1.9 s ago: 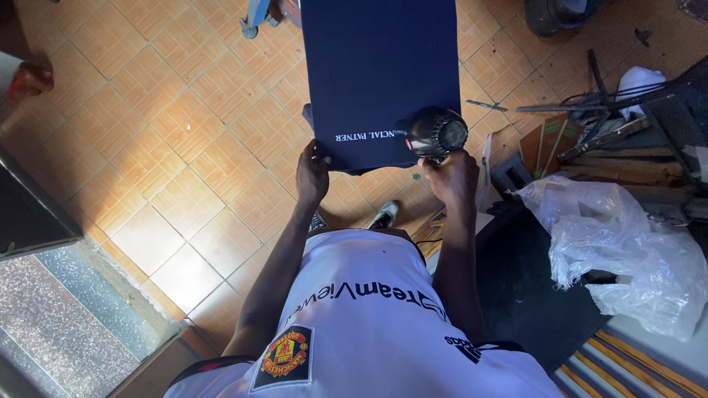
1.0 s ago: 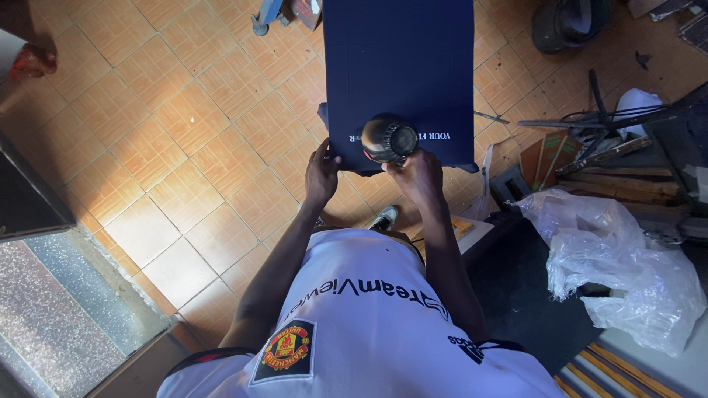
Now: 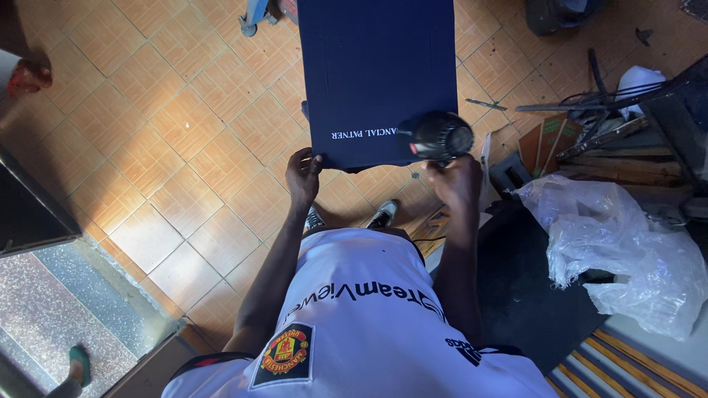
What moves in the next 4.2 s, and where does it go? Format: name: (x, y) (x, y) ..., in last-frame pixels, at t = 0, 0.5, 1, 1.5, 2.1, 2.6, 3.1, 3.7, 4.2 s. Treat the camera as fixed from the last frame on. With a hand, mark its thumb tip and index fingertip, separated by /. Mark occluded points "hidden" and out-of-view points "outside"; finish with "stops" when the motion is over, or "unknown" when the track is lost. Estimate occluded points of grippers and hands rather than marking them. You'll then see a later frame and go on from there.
black hair dryer: (440, 136) (358, 141) (435, 130) (461, 136) (361, 143) (457, 130) (438, 141) (373, 146) (436, 136)
left hand: (320, 154)/(311, 148) (313, 162)/(308, 149) (386, 179)/(369, 139) (335, 169)/(324, 150) (316, 161)/(313, 151) (311, 159)/(314, 150) (316, 156)/(314, 146) (317, 161)/(315, 149) (330, 162)/(325, 143)
right hand: (430, 164)/(434, 176) (362, 163)/(378, 162) (425, 160)/(431, 170) (450, 162)/(455, 179) (365, 165)/(381, 169) (441, 155)/(453, 162) (427, 165)/(442, 170) (374, 170)/(378, 160) (418, 158)/(431, 165)

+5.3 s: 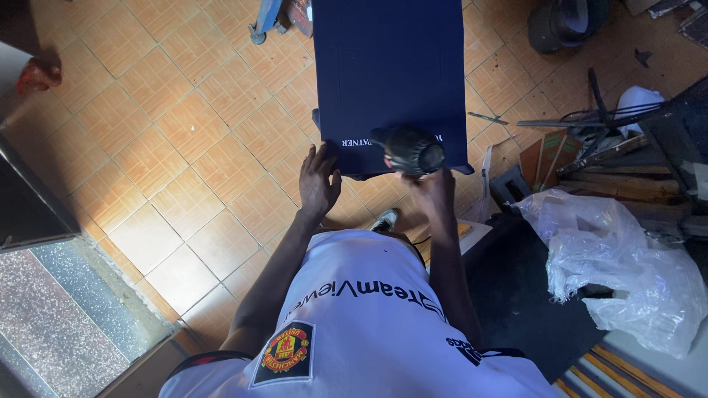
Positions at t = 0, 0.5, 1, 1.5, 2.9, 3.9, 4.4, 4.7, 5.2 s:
black hair dryer: (412, 150) (447, 158) (405, 153) (467, 155) (334, 132) (456, 156) (413, 158) (366, 148) (384, 149)
left hand: (339, 172)/(336, 157) (361, 177)/(364, 173) (332, 174)/(320, 156) (394, 183)/(383, 148) (329, 157)/(321, 144) (384, 188)/(377, 150) (309, 164)/(280, 148) (295, 170)/(279, 152) (292, 172)/(285, 160)
right hand: (402, 176)/(413, 167) (429, 179)/(443, 180) (401, 176)/(415, 174) (444, 177)/(458, 173) (352, 155)/(359, 152) (435, 180)/(451, 173) (404, 182)/(415, 177) (362, 174)/(368, 168) (374, 176)/(383, 161)

